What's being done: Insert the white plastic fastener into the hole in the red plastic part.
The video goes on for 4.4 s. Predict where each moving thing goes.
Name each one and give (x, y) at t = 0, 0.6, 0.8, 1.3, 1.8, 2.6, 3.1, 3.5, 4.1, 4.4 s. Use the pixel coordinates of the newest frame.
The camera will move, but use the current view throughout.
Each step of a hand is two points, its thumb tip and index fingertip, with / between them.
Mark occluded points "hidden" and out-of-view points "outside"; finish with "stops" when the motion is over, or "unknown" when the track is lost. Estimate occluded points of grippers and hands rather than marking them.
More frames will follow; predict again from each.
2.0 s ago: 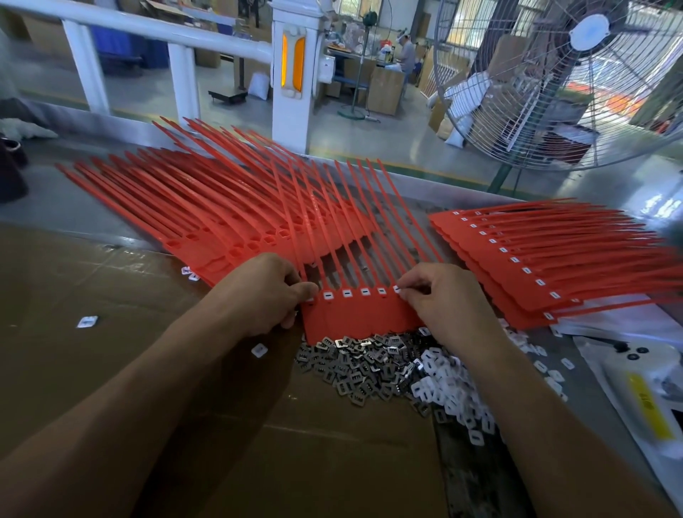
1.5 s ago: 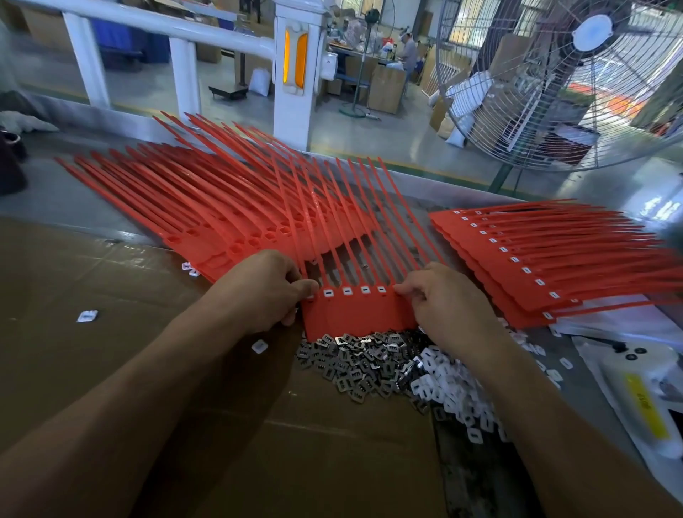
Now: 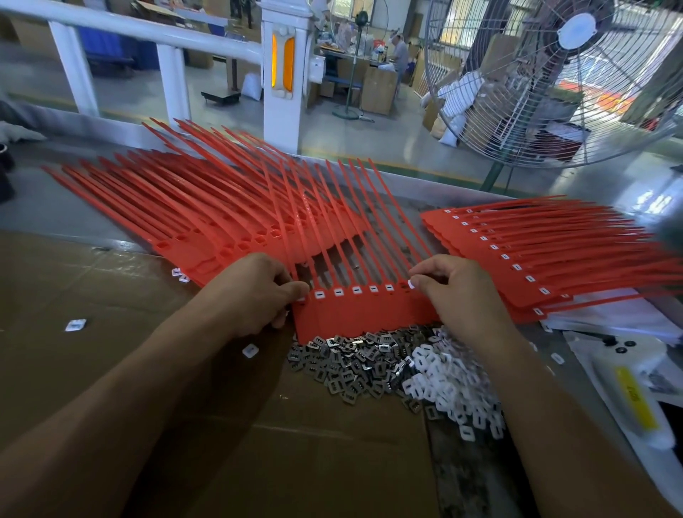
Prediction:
right hand: (412, 277)/(408, 276) (405, 279)/(397, 277) (407, 277)/(398, 277) (400, 283)/(402, 281) (405, 271)/(404, 278) (412, 286)/(404, 291) (421, 296)/(401, 284) (431, 314)/(433, 317) (442, 336)/(442, 332) (433, 333)/(435, 326)

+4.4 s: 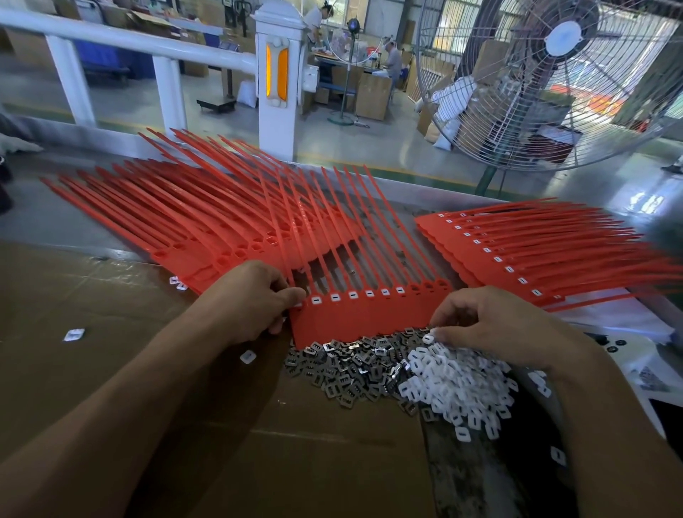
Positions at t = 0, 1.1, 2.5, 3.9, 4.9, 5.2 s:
white plastic fastener: (432, 332) (421, 286) hidden (411, 288) stops
white plastic fastener: hidden hidden hidden (439, 329) (434, 281) (430, 281)
right hand: (429, 336)/(431, 329) (422, 281)/(418, 279) (426, 293)/(410, 290) (437, 329)/(447, 331) (439, 278)/(433, 280) (434, 276)/(431, 281)

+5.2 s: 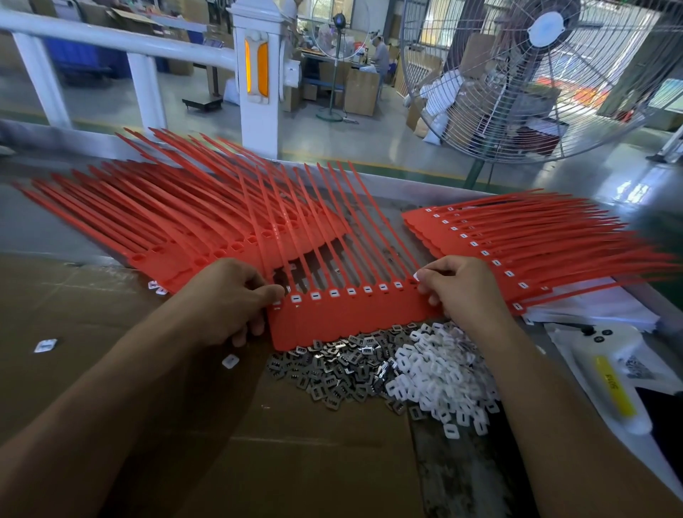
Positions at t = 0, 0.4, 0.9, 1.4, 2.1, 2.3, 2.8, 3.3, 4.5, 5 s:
right hand: (422, 271)/(418, 277) (415, 271)/(414, 282) (416, 270)/(415, 280) (418, 272)/(416, 281) (419, 270)/(415, 280) (419, 274)/(416, 282) (418, 271)/(419, 281) (415, 268)/(415, 277) (431, 282)/(412, 280) (436, 284)/(424, 276)

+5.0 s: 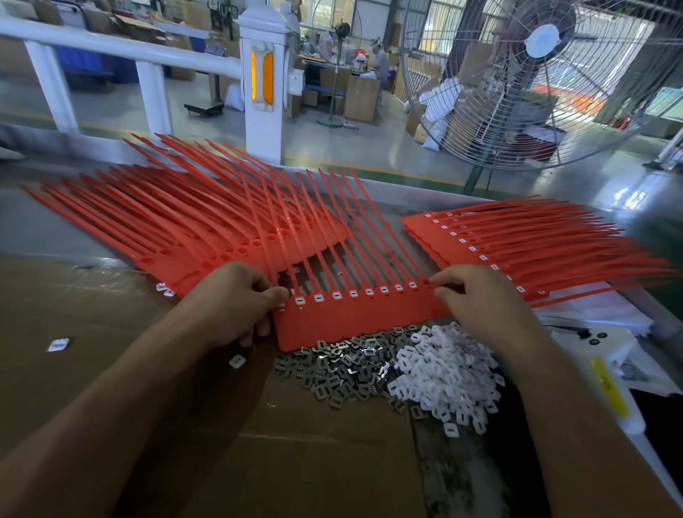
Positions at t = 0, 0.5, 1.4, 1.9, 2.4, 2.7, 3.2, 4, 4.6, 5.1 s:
red plastic seal strip: (355, 314) (353, 314) (354, 314) (353, 314) (350, 316) (349, 317) (349, 316) (352, 311) (367, 301) (380, 294)
white plastic fastener: (369, 292) (369, 292) (369, 292) (369, 292) (369, 292) (369, 292) (369, 292) (366, 292) (379, 281) (393, 273)
white plastic fastener: (384, 289) (384, 289) (384, 289) (384, 289) (384, 289) (384, 289) (384, 289) (381, 288) (397, 279) (411, 272)
white plastic fastener: (398, 287) (398, 287) (398, 287) (398, 287) (398, 287) (398, 287) (398, 287) (398, 282) (416, 273) (430, 269)
white plastic fastener: (412, 284) (412, 284) (412, 284) (412, 284) (412, 284) (412, 284) (412, 284) (414, 277) (434, 268) (449, 264)
white plastic fastener: hidden (427, 327) (425, 291) (436, 281) (424, 283) (422, 285) (425, 279) (431, 268) (455, 260) (471, 258)
left hand: (287, 288)/(276, 307) (281, 283)/(272, 302) (282, 284)/(275, 301) (280, 283)/(272, 301) (277, 287)/(269, 305) (276, 288)/(268, 306) (278, 288)/(268, 307) (281, 273)/(279, 283) (291, 257)/(286, 268) (305, 258)/(300, 265)
right hand: (437, 288)/(425, 280) (422, 321)/(428, 324) (426, 294)/(424, 286) (437, 278)/(436, 280) (427, 275)/(421, 276) (424, 279)/(418, 279) (429, 291)/(419, 288) (420, 272)/(422, 265) (425, 282)/(418, 282) (439, 278)/(432, 272)

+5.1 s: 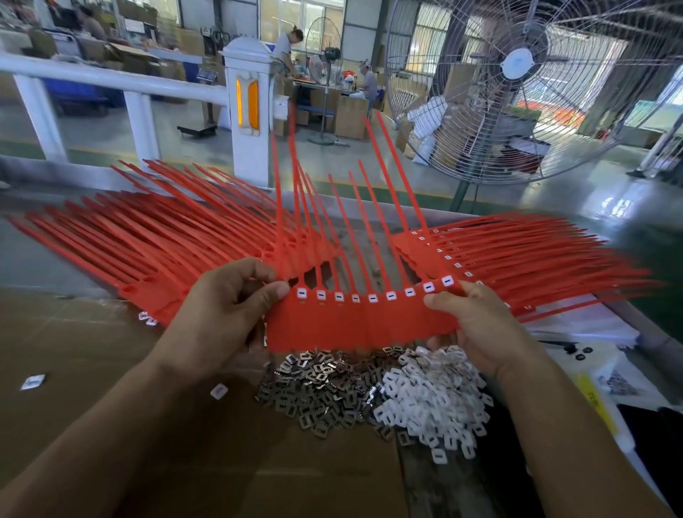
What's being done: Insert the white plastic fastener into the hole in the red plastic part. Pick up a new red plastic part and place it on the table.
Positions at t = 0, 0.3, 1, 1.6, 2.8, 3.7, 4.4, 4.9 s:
red plastic seal strip: (362, 318) (373, 299) (448, 268) (439, 270) stops
red plastic seal strip: hidden hidden (284, 261) (270, 271) (295, 301) (364, 280) (363, 280) (360, 320)
white plastic fastener: (372, 298) (384, 281) (447, 260) stops
white plastic fastener: (391, 296) (402, 280) (458, 267) stops
white plastic fastener: (410, 292) (421, 279) (470, 273) hidden (469, 281) stops
white plastic fastener: (429, 286) (440, 276) hidden hidden (480, 290) stops
white plastic fastener: (448, 281) (459, 273) hidden hidden (494, 301) stops
left hand: (286, 284)/(281, 292) (284, 301)/(292, 262) (274, 289)/(282, 269) (268, 299)/(237, 263) (335, 341)/(347, 335) (341, 341)/(330, 271) (342, 334)/(320, 263) (315, 331)/(320, 296)
right hand: (423, 297)/(416, 292) (434, 286)/(426, 277) (456, 290)/(452, 272) (446, 271)/(428, 282) (410, 249)/(391, 247) (412, 257)/(406, 254) (445, 256)/(441, 261) (435, 303)/(437, 299)

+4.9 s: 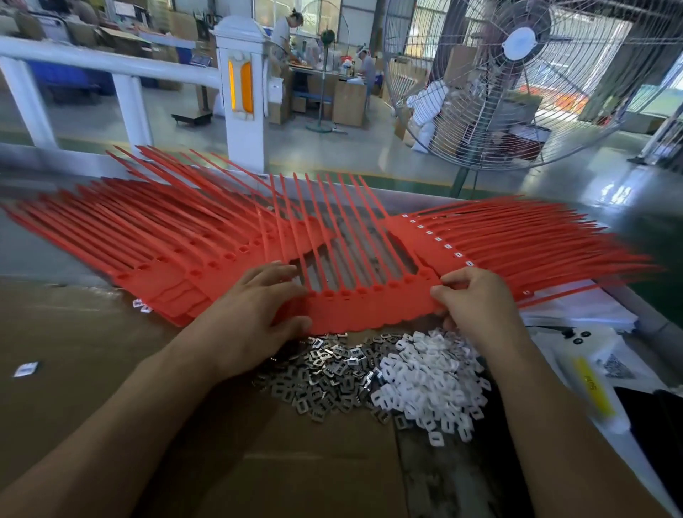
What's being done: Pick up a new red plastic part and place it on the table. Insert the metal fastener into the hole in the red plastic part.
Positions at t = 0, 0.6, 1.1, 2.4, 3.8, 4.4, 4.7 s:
small metal fastener: hidden hidden (324, 353) (329, 299) (274, 304) hidden hidden
small metal fastener: hidden hidden hidden hidden hidden (310, 356) (322, 314)
left hand: (312, 317)/(317, 281) (301, 328)/(315, 292) (294, 309)/(307, 296) (329, 305)/(326, 302) (274, 298)/(275, 297) (268, 288)/(276, 287) (300, 299)/(307, 292)
right hand: (434, 288)/(436, 284) (348, 343)/(350, 329) (328, 354)/(327, 357) (334, 291)/(329, 304) (318, 338)/(318, 328) (311, 354)/(312, 353) (327, 310)/(321, 319)

